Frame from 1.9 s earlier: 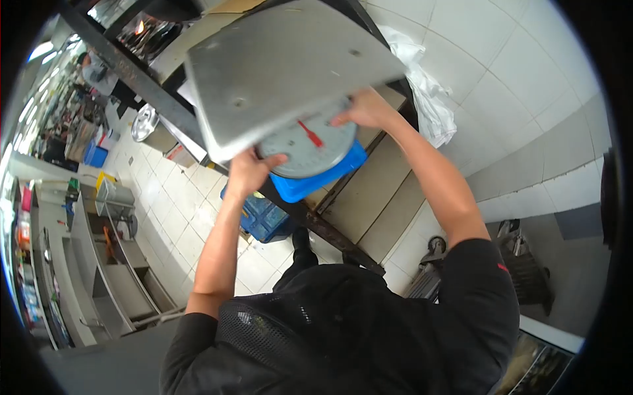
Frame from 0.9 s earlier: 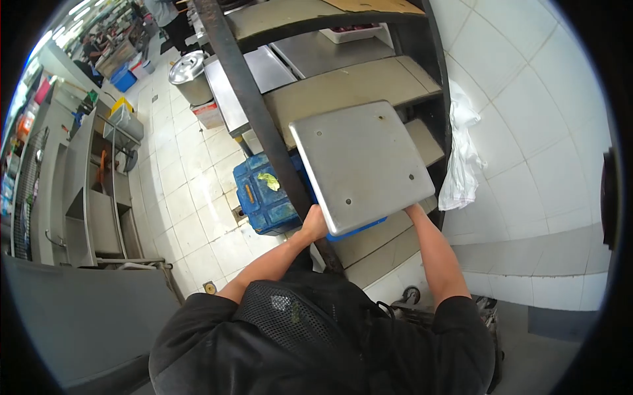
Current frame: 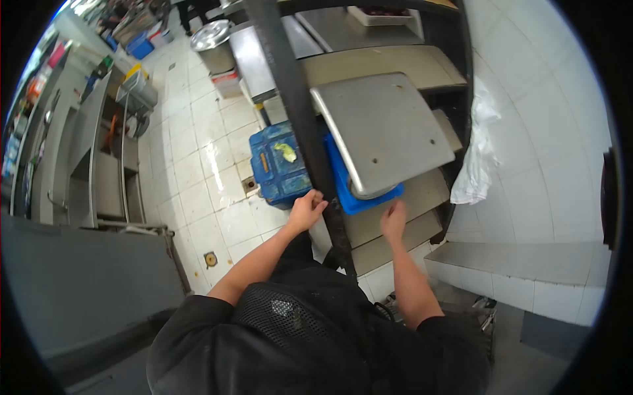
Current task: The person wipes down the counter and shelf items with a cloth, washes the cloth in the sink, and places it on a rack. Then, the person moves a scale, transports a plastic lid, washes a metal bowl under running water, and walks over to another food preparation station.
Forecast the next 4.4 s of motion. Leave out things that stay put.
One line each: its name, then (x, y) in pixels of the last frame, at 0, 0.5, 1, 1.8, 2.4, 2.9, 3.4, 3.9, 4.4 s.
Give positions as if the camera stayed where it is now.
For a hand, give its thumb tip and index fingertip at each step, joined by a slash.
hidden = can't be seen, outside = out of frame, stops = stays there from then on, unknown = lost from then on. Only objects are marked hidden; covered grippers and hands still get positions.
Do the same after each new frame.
blue plastic lid: (281, 163) (281, 163) (283, 151) (270, 158) (237, 178) (216, 173) (207, 175) (199, 200) (163, 206)
green lettuce leaf: (286, 152) (286, 152) (286, 152) (272, 158) (214, 194) (202, 193) (182, 219) hidden hidden
left hand: (323, 201)/(318, 196) (255, 194)/(256, 195) (257, 133)/(257, 136) (241, 141)/(240, 145) (188, 190)/(195, 195) (175, 189)/(183, 190) (106, 232)/(106, 225) (203, 258)/(200, 259) (171, 219)/(154, 226)
right hand: (387, 204)/(391, 201) (285, 202)/(288, 202) (293, 192)/(292, 199) (271, 193)/(275, 199) (272, 162)/(287, 155) (254, 151)/(260, 139) (235, 151)/(231, 131) (195, 192)/(190, 204) (167, 204)/(157, 217)

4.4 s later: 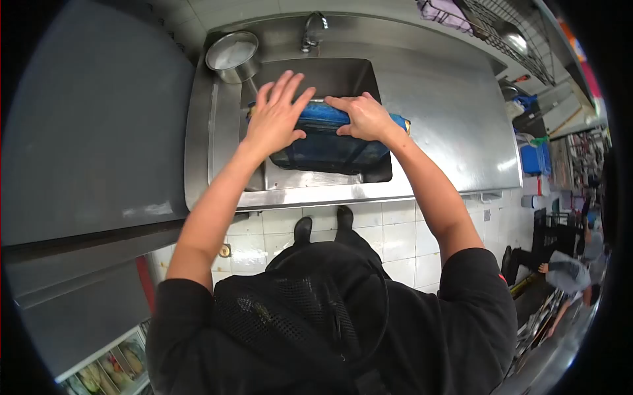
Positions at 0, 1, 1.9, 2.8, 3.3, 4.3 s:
blue plastic lid: (328, 133) (342, 220) (323, 255) (314, 215) (281, 239) (309, 229)
left hand: (304, 126)/(305, 87) (266, 314)/(240, 299) (307, 306)/(304, 297) (288, 280)/(304, 291) (263, 290)/(263, 307) (342, 147)/(341, 152)
right hand: (342, 128)/(328, 96) (326, 113)/(319, 89) (283, 211)/(262, 204) (294, 139)/(297, 141) (284, 210)/(289, 201) (424, 23)/(424, 19)

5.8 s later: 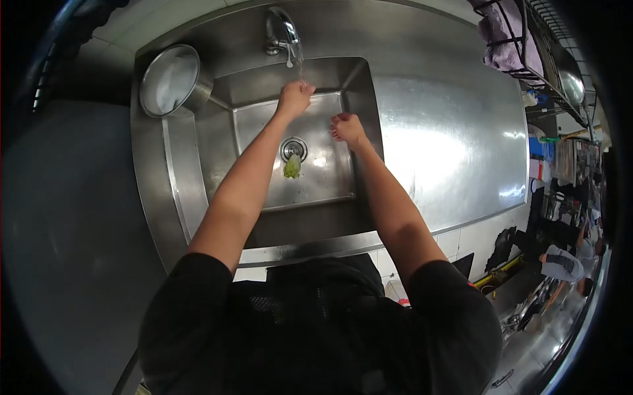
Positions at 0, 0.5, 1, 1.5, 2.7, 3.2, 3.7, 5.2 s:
green lettuce leaf: (292, 167) (292, 167) hidden hidden (295, 114) (320, 195) (466, 248) hidden
chrome faucet: (282, 36) (282, 36) (284, 36) hidden (261, 47) (254, 46) (274, 38) (274, 38)
left hand: (312, 87)/(310, 92) (282, 144)/(280, 141) (294, 158)/(295, 155) (260, 84)/(261, 85) (308, 80)/(300, 94) (309, 23)/(308, 31) (285, 193)/(273, 188) (224, 206)/(189, 201)
right hand: (330, 113)/(331, 117) (298, 71)/(291, 79) (309, 15)/(296, 39) (224, 57)/(226, 79) (314, 132)/(314, 121) (366, 216)/(363, 203) (480, 249)/(479, 248) (286, 194)/(278, 173)

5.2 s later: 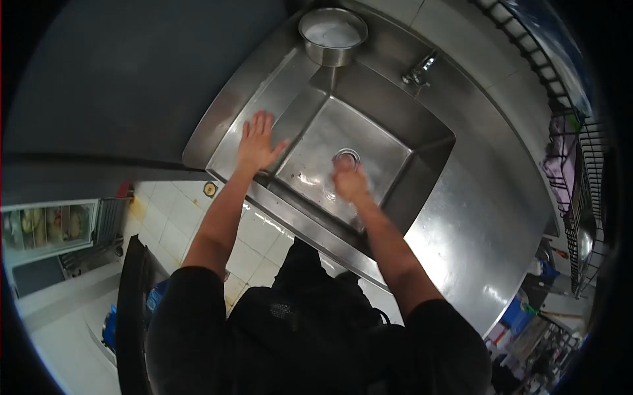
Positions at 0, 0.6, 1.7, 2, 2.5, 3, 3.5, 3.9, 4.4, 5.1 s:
small metal bowl: (586, 240) (586, 240) (586, 240) (586, 240) (585, 236) (592, 210) (581, 173) (596, 189) (581, 188) (597, 208)
left hand: (285, 138)/(264, 110) (284, 202)/(290, 186) (388, 99)/(379, 114) (320, 176)/(316, 155) (430, 92)/(428, 89) (379, 112)/(381, 114) (406, 106)/(405, 107) (404, 111)/(402, 111) (431, 126)/(430, 126) (413, 94)/(415, 94)
right hand: (331, 174)/(339, 155) (375, 131)/(376, 139) (439, 87)/(428, 91) (368, 182)/(374, 176) unknown

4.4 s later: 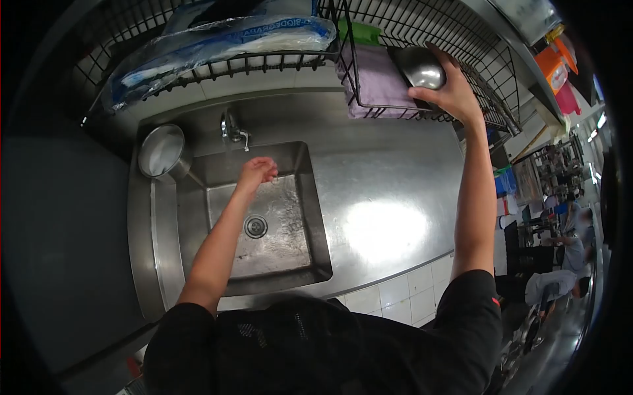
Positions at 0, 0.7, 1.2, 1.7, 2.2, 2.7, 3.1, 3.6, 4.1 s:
small metal bowl: (418, 69) (463, 55) (285, 206) (241, 186) (241, 184) (188, 195) (249, 186) (212, 210) (243, 202)
left hand: (268, 159)/(269, 158) (240, 148)/(243, 146) (224, 199)/(225, 198) (193, 228)/(192, 215) (187, 202)/(183, 197) (207, 224)/(208, 217) (218, 252)/(217, 252) (211, 244)/(210, 239) (216, 260)/(217, 260)
right hand: (417, 85)/(435, 45) (479, 64)/(486, 60) (303, 198)/(302, 181) (249, 190)/(250, 177) (247, 187)/(248, 173) (195, 196)/(201, 184) (255, 190)/(253, 181) (220, 214)/(225, 191) (250, 206)/(253, 198)

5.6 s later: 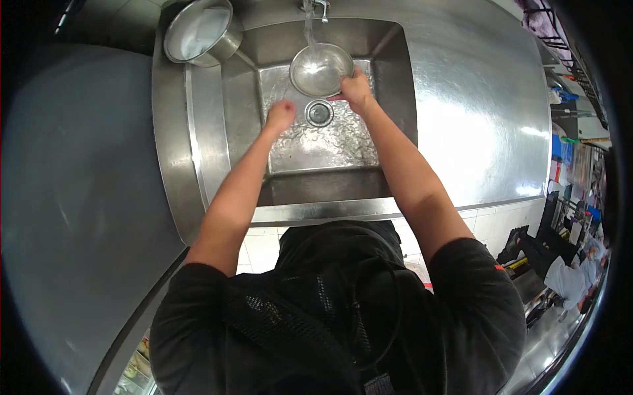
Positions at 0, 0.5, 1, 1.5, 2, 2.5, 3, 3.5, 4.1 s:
small metal bowl: (320, 70) (318, 57) (321, 64) (316, 63) (368, 137) (304, 57) (342, 76) (370, 158) (577, 160)
chrome faucet: (314, 8) (314, 8) (314, 8) (314, 8) (314, 8) (314, 8) outside outside outside
left hand: (290, 106)/(293, 108) (288, 123)/(287, 128) (311, 108)/(315, 113) (302, 140)/(282, 135) (327, 48)/(330, 50) (294, 13)/(295, 13) (342, 18)/(329, 23) (341, 72)/(329, 74) unknown
right hand: (339, 75)/(339, 64) (342, 63)/(342, 50) (343, 69)/(341, 56) (341, 70)/(339, 56) (361, 149)/(353, 141) (321, 65)/(330, 54) (352, 98)/(349, 87) (383, 163)/(385, 141) (506, 206)/(523, 200)

